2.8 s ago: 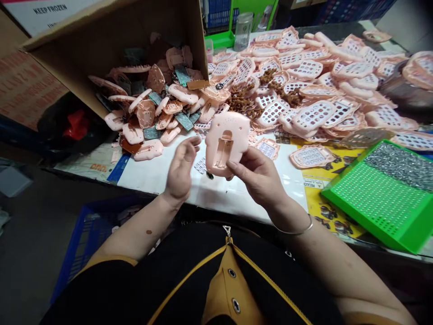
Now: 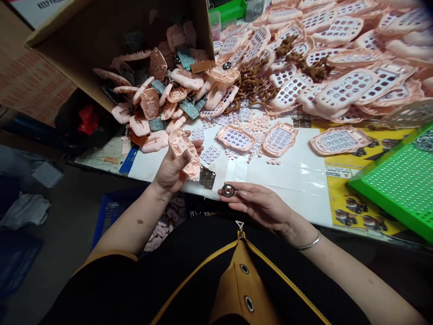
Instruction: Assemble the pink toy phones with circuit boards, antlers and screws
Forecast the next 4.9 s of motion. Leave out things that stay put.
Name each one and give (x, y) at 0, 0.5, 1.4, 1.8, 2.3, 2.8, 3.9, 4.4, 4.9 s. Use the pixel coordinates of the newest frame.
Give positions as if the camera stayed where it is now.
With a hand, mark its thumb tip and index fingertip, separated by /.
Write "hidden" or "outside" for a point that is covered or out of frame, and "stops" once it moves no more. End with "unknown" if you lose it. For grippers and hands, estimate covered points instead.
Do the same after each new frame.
pink phone back shell: (185, 153) (193, 154) (214, 171) (215, 183) (218, 180) (221, 177) (228, 178) (228, 179) (222, 182)
green circuit board: (207, 178) (213, 177) (230, 154) (228, 153) (232, 171) (237, 195) (244, 201) (241, 199) (238, 199)
small round speaker: (228, 190) (232, 193) (230, 177) (225, 178) (227, 170) (230, 161) (233, 162) (233, 165) (225, 165)
left hand: (188, 151)/(191, 134) (199, 163)/(202, 135) (232, 192)/(213, 152) (212, 172)/(219, 166) unknown
right hand: (239, 195)/(228, 186) (238, 190)/(228, 189) (230, 171)/(224, 174) (227, 173)/(220, 173) (226, 183)/(213, 175) (234, 183)/(220, 175) (239, 166)/(236, 162) (241, 167)/(231, 163) (235, 169)/(227, 159)

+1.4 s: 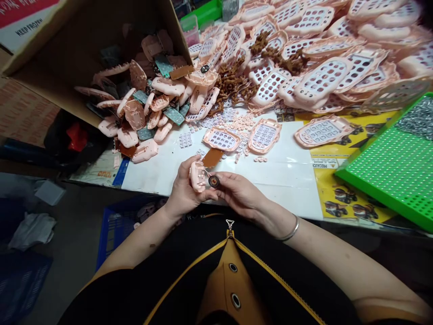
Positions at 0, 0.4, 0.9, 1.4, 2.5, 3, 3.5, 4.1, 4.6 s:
pink phone back shell: (198, 177) (201, 188) (202, 186) (203, 183) (212, 182) (213, 183) (207, 187) (200, 187) (203, 194)
green circuit board: (212, 158) (211, 157) (214, 176) (219, 200) (229, 204) (227, 202) (222, 203) (220, 185) (219, 166)
small round speaker: (214, 181) (210, 182) (209, 175) (209, 166) (215, 166) (216, 169) (209, 170) (199, 171) (205, 178)
left hand: (216, 197)/(197, 157) (196, 178)/(204, 170) unknown
right hand: (213, 176)/(209, 179) (209, 178)/(205, 177) (201, 191)/(190, 184) (216, 188)/(199, 182) (221, 170)/(217, 165) (224, 170)/(214, 167) (217, 173)/(210, 163) (228, 208)/(215, 180) (219, 163)/(219, 150)

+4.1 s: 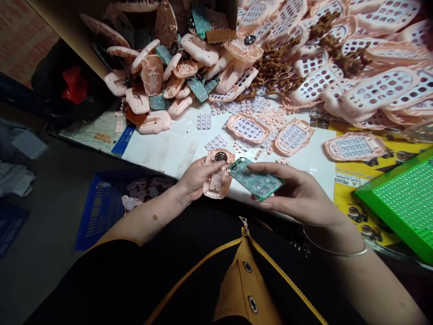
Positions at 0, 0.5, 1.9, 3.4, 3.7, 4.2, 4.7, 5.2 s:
pink phone back shell: (218, 175) (221, 183) (225, 187) (229, 189) (227, 189) (223, 185) (221, 188) (218, 183)
green circuit board: (255, 179) (253, 157) (252, 153) (255, 153) (249, 154) (247, 159) (249, 154) (240, 164)
small round speaker: (221, 158) (226, 167) (229, 170) (232, 171) (230, 170) (223, 164) (222, 167) (215, 163)
left hand: (227, 162)/(226, 162) (232, 173)/(234, 167) (239, 183)/(240, 169) (233, 179)/(235, 158) (240, 179)/(243, 170) (233, 172)/(236, 165) (230, 169)/(233, 172) (226, 165)/(227, 160)
right hand: (261, 207)/(248, 172) (259, 155)/(256, 139) (249, 145)/(252, 143) (252, 147)/(257, 145) (248, 149)/(251, 147) (250, 177)/(248, 145) (259, 167)/(252, 141) (260, 164)/(252, 162)

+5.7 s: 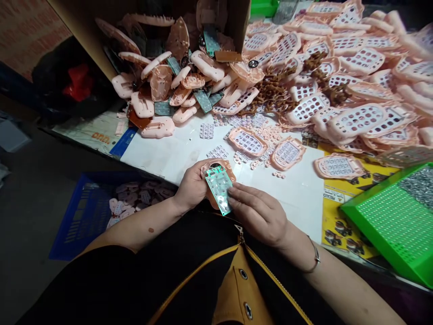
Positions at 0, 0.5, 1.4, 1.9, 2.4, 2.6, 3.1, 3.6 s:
pink phone back shell: (218, 183) (219, 184) (216, 189) (222, 193) (229, 192) (232, 193) (238, 188) (240, 186)
green circuit board: (221, 189) (222, 189) (218, 190) (225, 197) (230, 198) (233, 198) (238, 192) (240, 190)
small round speaker: (214, 168) (215, 169) (215, 171) (226, 176) hidden hidden hidden hidden
left hand: (226, 175)/(224, 165) (230, 175)/(226, 170) (223, 179)/(226, 175) (230, 186)/(231, 186) (238, 186)/(240, 185) (241, 190)/(244, 186) (245, 187)/(251, 179) (248, 191)/(250, 169)
right hand: (234, 206)/(226, 203) (232, 209)/(225, 204) (224, 209)/(219, 203) (216, 214)/(227, 170) (221, 212)/(230, 174) (225, 211)/(232, 174) (229, 205)/(237, 172) (230, 203)/(239, 170)

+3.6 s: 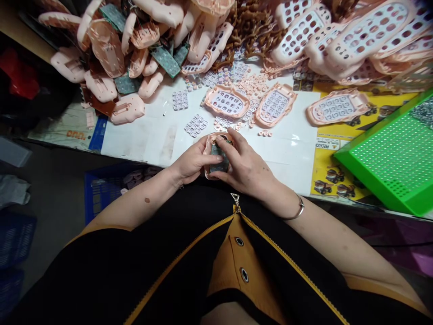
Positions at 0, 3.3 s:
pink phone back shell: (217, 156) (337, 178)
green circuit board: (219, 160) (337, 180)
left hand: (224, 160)/(227, 136) (363, 186)/(347, 168)

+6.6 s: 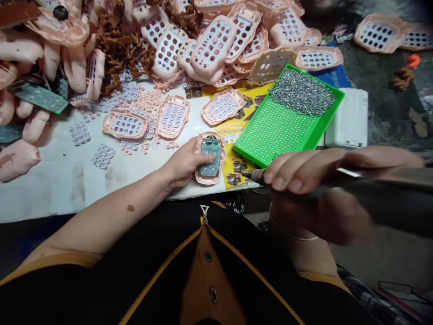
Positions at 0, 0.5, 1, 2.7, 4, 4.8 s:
pink phone back shell: (210, 159) (209, 159) (209, 158) (119, 175) (120, 182) (120, 185)
green circuit board: (210, 159) (210, 158) (209, 157) (119, 175) (121, 182) (120, 186)
small round speaker: (210, 140) (210, 140) (210, 140) (121, 154) (124, 163) (124, 166)
electric screwdriver: (352, 183) (315, 195) (307, 202) hidden hidden (242, 180)
left hand: (219, 160)/(216, 142) (217, 161)/(218, 142) (216, 161)/(217, 142) (117, 174)/(134, 156) (121, 182)/(137, 162) (119, 187)/(138, 167)
right hand: (329, 189)/(350, 181) (254, 197)/(261, 183) (252, 202)/(255, 194) (139, 132)/(139, 122) (127, 152)/(139, 146) (133, 163)/(146, 157)

